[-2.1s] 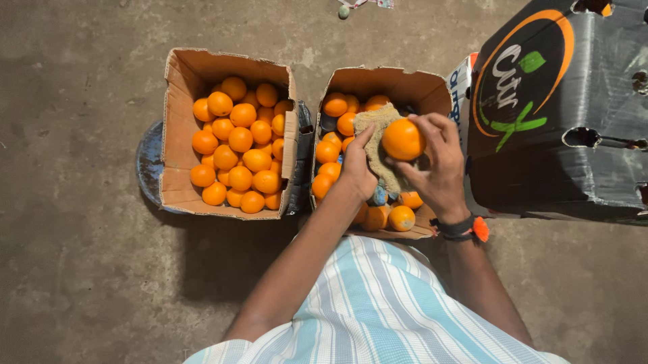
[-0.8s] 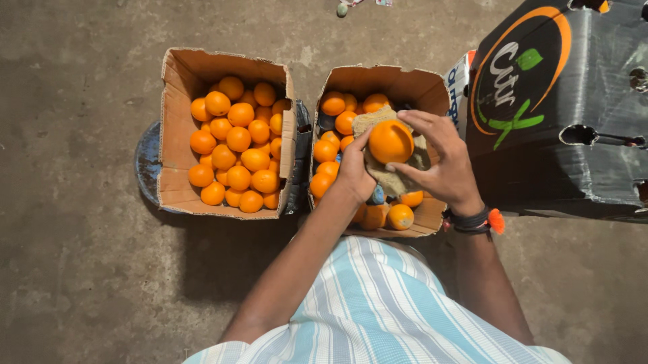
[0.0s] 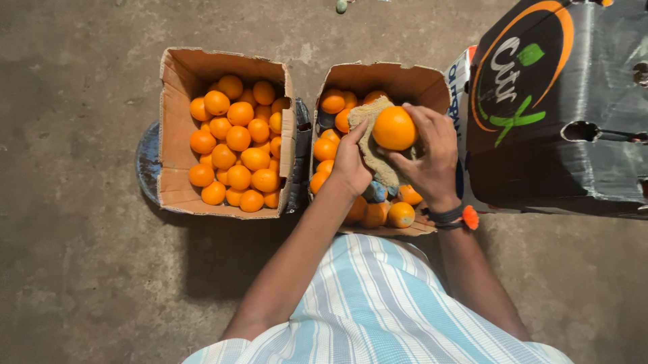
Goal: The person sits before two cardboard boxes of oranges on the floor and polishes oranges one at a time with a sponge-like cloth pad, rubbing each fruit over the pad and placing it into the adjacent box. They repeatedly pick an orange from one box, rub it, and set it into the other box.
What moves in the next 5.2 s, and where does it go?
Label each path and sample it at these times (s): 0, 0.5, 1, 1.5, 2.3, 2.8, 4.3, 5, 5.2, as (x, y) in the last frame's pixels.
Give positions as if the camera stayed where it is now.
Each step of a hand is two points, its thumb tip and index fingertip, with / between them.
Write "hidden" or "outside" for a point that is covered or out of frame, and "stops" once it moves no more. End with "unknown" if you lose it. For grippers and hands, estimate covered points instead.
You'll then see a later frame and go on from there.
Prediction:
beige cloth pad: (375, 150) (375, 158) (375, 158) (375, 116) (382, 168) (378, 165) (367, 138) (339, 128) (339, 130)
orange: (395, 128) (393, 133) (391, 135) (386, 137) (383, 138) (385, 139) (388, 92) (247, 168) (247, 168)
left hand: (364, 118)/(383, 114) (367, 123)/(388, 120) (367, 121)/(387, 118) (365, 120)/(387, 119) (363, 120)/(385, 118) (367, 117)/(390, 116) (354, 119)/(373, 110) (324, 112)/(323, 117) (317, 116)/(324, 111)
right hand: (387, 151)/(406, 107) (382, 148)/(405, 114) (384, 160)/(396, 111) (376, 157)/(396, 117) (384, 159)/(393, 106) (379, 156)/(390, 112) (382, 114)/(385, 72) (372, 168)/(365, 152) (346, 218)/(336, 194)

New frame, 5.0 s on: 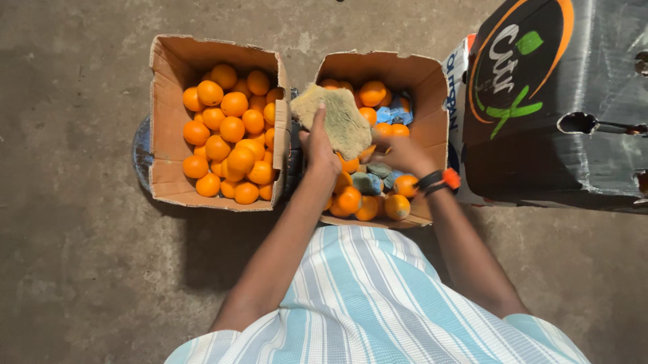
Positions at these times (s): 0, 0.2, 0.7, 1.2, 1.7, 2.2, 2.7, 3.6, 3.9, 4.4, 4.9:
beige cloth pad: (335, 119) (335, 121) (344, 123) (362, 128) (368, 101) (370, 100) (361, 115) (366, 111) (360, 104) (385, 136) (372, 141)
orange: (347, 200) (342, 198) (393, 160) (408, 127) (371, 133) (377, 130) (374, 152) (384, 129) (385, 115) (432, 94) (388, 123)
left hand: (320, 103)/(319, 108) (312, 107)/(320, 101) (321, 108)/(336, 99) (344, 110)/(361, 101) (352, 107)/(371, 104) (351, 110)/(371, 105) (345, 111)/(362, 104) (360, 110)/(374, 101) (358, 109)/(364, 106) (360, 119)/(366, 117) (358, 110)/(374, 104)
right hand: (369, 160)/(362, 144) (342, 211)/(333, 187) (394, 166)/(396, 141) (400, 153)/(416, 97) (379, 147)/(380, 105) (383, 146)/(392, 105) (370, 172)/(371, 136) (377, 151)/(391, 109) (372, 136)/(387, 102) (442, 95)/(447, 78) (380, 141)/(407, 93)

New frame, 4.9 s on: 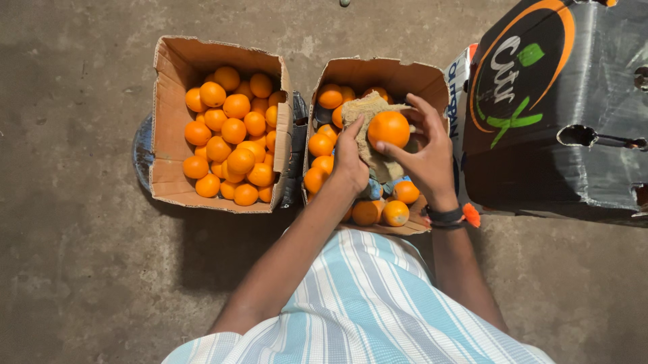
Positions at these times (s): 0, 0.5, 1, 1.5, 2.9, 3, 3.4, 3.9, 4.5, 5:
beige cloth pad: (373, 147) (375, 146) (377, 149) (378, 149) (375, 138) (374, 137) (376, 112) (387, 104) (387, 112) (389, 116)
orange: (389, 130) (390, 129) (392, 127) (393, 127) (397, 143) (395, 146) (389, 136) (395, 132) (394, 140) (394, 147)
left hand: (359, 115)/(375, 110) (362, 117)/(381, 109) (360, 118)/(382, 111) (363, 116)/(384, 110) (368, 120)/(389, 115) (369, 122)/(391, 118) (367, 115)/(391, 115) (371, 106)/(393, 102) (376, 120)/(397, 120) (378, 127)/(400, 129)
right hand: (380, 147)/(409, 100) (385, 139)/(403, 99) (387, 144)/(406, 100) (382, 147)/(405, 103) (383, 162)/(404, 117) (382, 166)/(399, 122) (379, 155)/(394, 112) (376, 152)/(394, 102) (388, 166)/(407, 120) (379, 171)/(398, 123)

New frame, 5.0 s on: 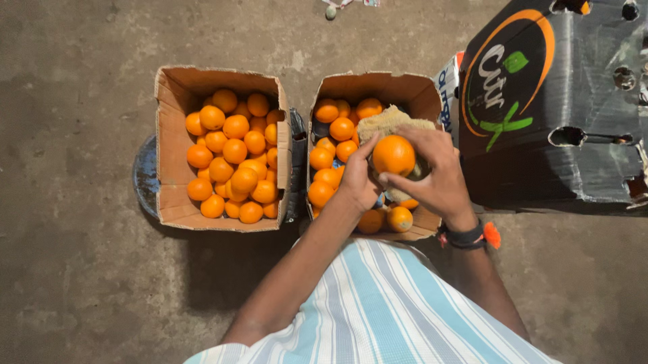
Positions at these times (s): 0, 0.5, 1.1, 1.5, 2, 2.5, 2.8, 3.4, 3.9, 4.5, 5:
beige cloth pad: (385, 125) (385, 131) (371, 143) (381, 138) (383, 139) (377, 137) (377, 156) (374, 136) (377, 154) (376, 165) (382, 161)
orange: (393, 157) (387, 159) (394, 151) (389, 165) (377, 172) (378, 169) (402, 140) (386, 163) (410, 154) (402, 150) (409, 133)
left hand: (375, 136)/(396, 137) (369, 139)/(390, 138) (366, 136)/(386, 133) (369, 140)/(389, 140) (365, 137)/(387, 138) (358, 137)/(381, 134) (361, 135)/(379, 127) (359, 138)/(379, 131) (360, 138)/(380, 132) (361, 144)/(377, 140) (360, 139)/(377, 134)
right hand: (380, 180)/(395, 133) (381, 182)/(390, 133) (382, 165)/(401, 129) (385, 173)/(393, 143) (382, 191)/(381, 148) (372, 187)/(380, 144) (392, 150)/(424, 113) (378, 175)/(395, 132) (394, 161)/(428, 136) (389, 166)/(415, 124) (397, 138)/(422, 112)

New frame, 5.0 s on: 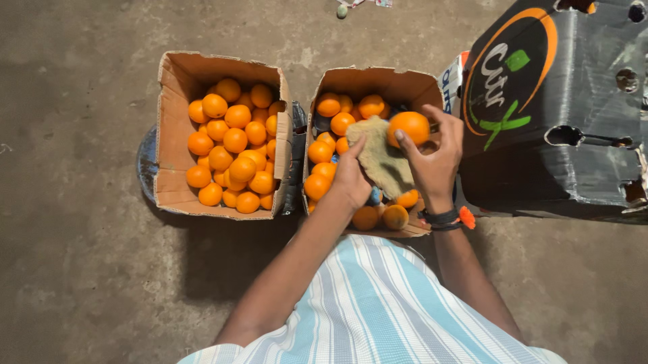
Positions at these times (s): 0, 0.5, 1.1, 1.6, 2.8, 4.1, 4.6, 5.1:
beige cloth pad: (382, 159) (369, 140) (365, 106) (359, 80) (347, 85) (361, 121) (351, 101) (347, 105)
orange: (409, 130) (396, 99) (381, 72) (372, 91) (367, 86) (248, 118) (237, 117) (237, 117)
left hand: (361, 135)/(379, 132) (350, 120)/(371, 114) (355, 80)/(375, 72) (355, 67)/(377, 66) (346, 68)/(372, 63) (348, 95)/(362, 93) (330, 76)/(345, 69) (314, 83)/(338, 74)
right hand: (397, 134)/(423, 109) (381, 105)/(408, 82) (356, 72)/(384, 38) (353, 95)/(364, 56) (343, 93)/(362, 54) (367, 49)/(367, 29) (319, 189)/(316, 166) (365, 105)/(383, 78)

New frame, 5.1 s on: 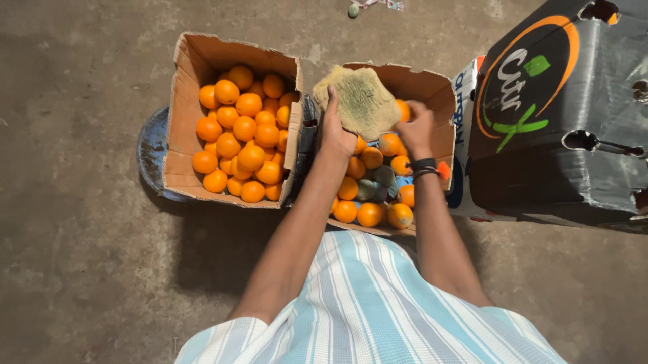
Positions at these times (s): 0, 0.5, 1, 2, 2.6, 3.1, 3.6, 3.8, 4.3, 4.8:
beige cloth pad: (359, 101) (354, 104) (357, 115) (372, 90) (365, 91) (368, 95) (373, 96) (363, 114) stops
orange: (401, 111) (375, 101) (370, 106) (370, 115) (372, 113) (374, 118) (367, 124) (386, 106) (397, 101) (393, 96)
left hand: (328, 76)/(352, 70) (342, 81)/(367, 73) (332, 93)/(361, 83) (346, 87)/(377, 80) (346, 95)/(370, 87) (348, 97)/(371, 89) (348, 97)/(373, 92) (346, 95)/(370, 85) (351, 90)/(375, 79) (349, 90)/(372, 80)
right hand: (378, 102)/(398, 77) (360, 113)/(370, 69) (366, 92)/(381, 63) (352, 121)/(363, 91) (366, 108)/(376, 73) (380, 111)/(384, 84) (358, 134)/(364, 100) (374, 105)/(394, 72) (378, 103)/(400, 74) (372, 110)/(401, 67)

